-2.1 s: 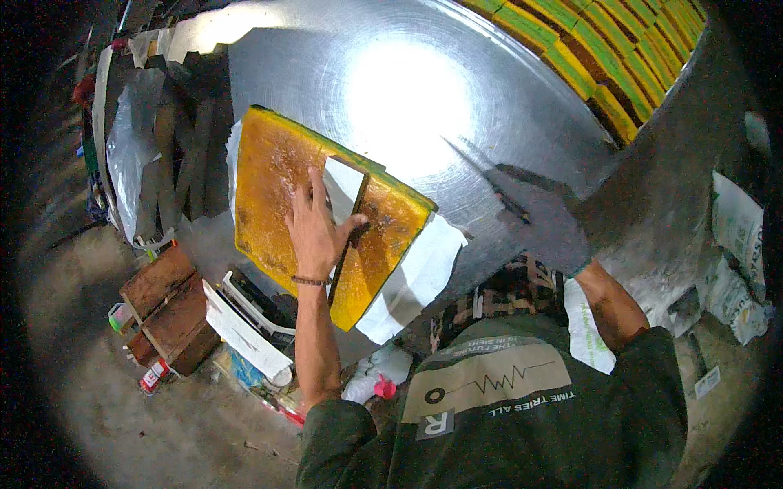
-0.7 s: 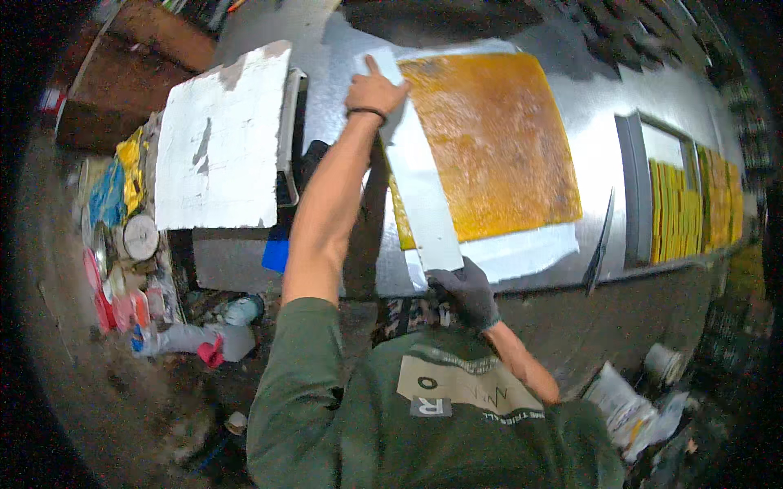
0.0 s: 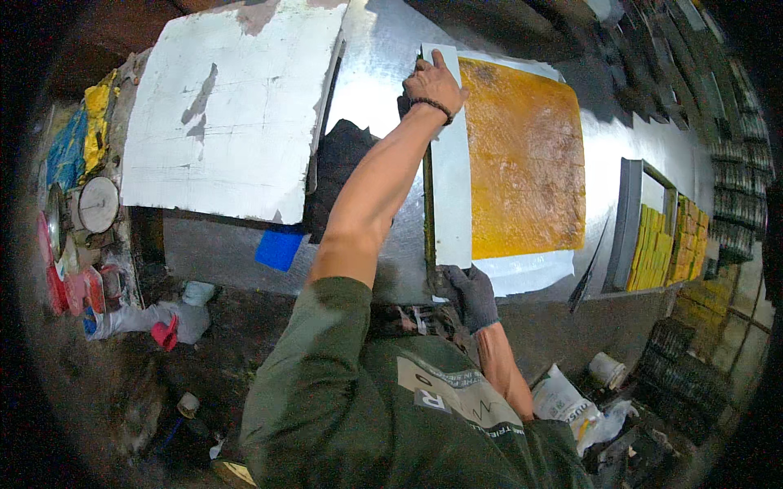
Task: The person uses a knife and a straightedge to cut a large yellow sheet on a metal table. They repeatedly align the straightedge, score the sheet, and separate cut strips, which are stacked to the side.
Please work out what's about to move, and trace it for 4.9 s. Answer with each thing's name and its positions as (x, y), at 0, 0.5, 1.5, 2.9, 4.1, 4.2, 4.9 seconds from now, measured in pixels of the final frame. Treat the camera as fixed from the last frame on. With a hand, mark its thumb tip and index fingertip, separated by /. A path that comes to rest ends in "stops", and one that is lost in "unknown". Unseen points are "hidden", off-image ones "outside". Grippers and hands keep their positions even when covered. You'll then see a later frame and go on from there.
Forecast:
long white straightedge: (449, 159) (448, 156) (445, 157) (454, 152) (448, 156) (445, 154) (428, 154)
long knife: (592, 260) (592, 260) (507, 214) (509, 215) (517, 202) (511, 153) (461, 103)
left hand: (466, 89)/(431, 52) (411, 145)/(399, 122) (415, 151)/(422, 131) (463, 180)/(428, 134) (458, 184)/(435, 121) (451, 181)/(440, 111) (435, 189)/(429, 114)
right hand: (449, 270)/(440, 268) (554, 279)/(566, 274) (464, 261)/(465, 262) (467, 259)/(470, 261) (500, 253)/(504, 240) (499, 217)/(509, 195) (449, 120)/(459, 107)

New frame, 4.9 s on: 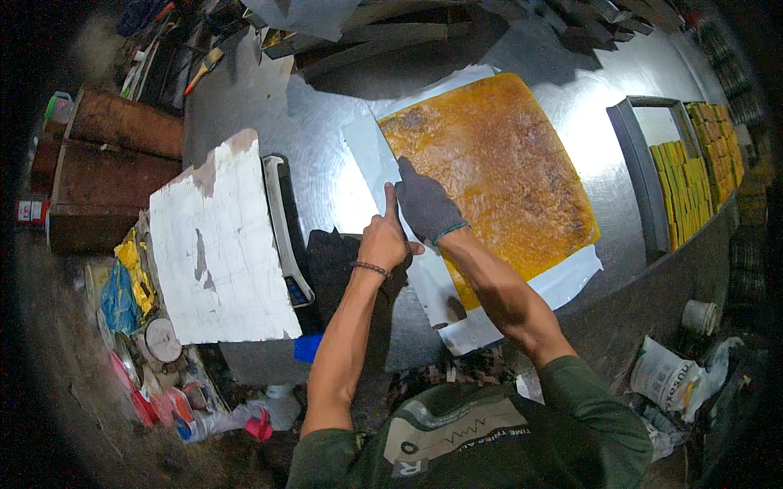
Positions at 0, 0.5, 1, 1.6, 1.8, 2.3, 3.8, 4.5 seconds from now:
long knife: (399, 166) (398, 164) (404, 175) (406, 187) (414, 203) (418, 209) (464, 312) (478, 333)
left hand: (419, 252)/(384, 186) (416, 255)/(384, 186) (412, 253)/(382, 184) (405, 251)/(379, 183) (403, 248)/(378, 183) (404, 250)/(376, 182) (395, 241)/(369, 173) (399, 242)/(368, 174)
right hand: (396, 188)/(405, 167) (403, 190)/(408, 169) (406, 201)/(408, 177) (409, 233)/(417, 193) (414, 236)/(422, 203) (426, 253)/(430, 227) (468, 339)/(470, 311) (480, 359)/(482, 328)

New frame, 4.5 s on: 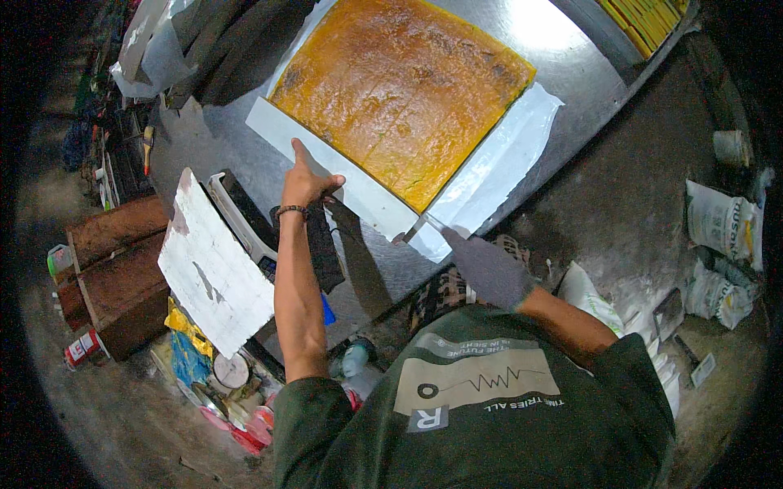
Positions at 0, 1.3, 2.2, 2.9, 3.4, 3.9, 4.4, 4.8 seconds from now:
long white straightedge: (330, 171) (333, 156) (357, 126) (359, 124) (365, 127) (354, 136) stops
long knife: (445, 231) (425, 150) (447, 118) (450, 122) (379, 81) (326, 95) (333, 99) (331, 100)
left hand: (343, 181)/(290, 142) (352, 140)/(293, 131) (383, 110)/(322, 105) (386, 124)/(323, 99) (388, 133)/(326, 105) (381, 152)/(317, 117) (382, 160)/(319, 117) (381, 159)/(319, 117)
right hand: (460, 259)/(448, 225) (420, 218)/(433, 207) (448, 190)/(455, 187) (448, 189)/(458, 185) (418, 136)/(412, 110) (349, 125)/(350, 114) (333, 110)/(329, 93) (340, 116)/(339, 103)

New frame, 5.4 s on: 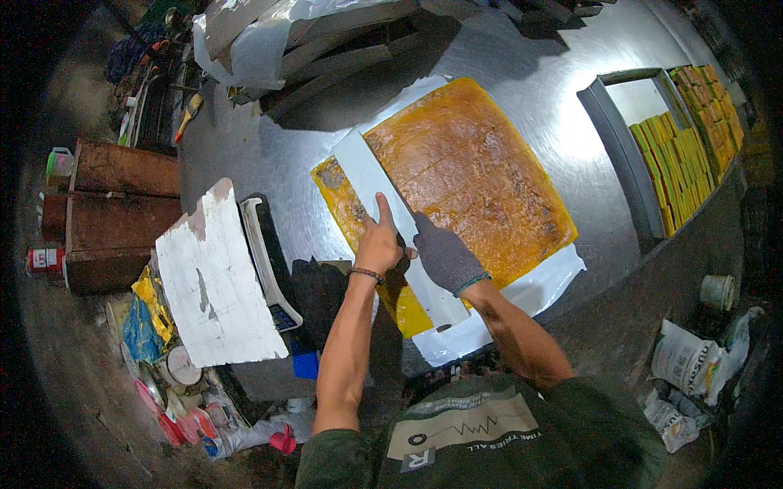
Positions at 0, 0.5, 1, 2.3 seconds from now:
long knife: (412, 214) (415, 220) (436, 257) (463, 308)
left hand: (409, 253)/(373, 193) (408, 255)/(370, 192) (401, 251)/(365, 191) (391, 244)/(359, 184)
right hand: (412, 240)/(416, 219) (425, 251)/(424, 225) (439, 282)/(440, 257) (469, 340)/(469, 312)

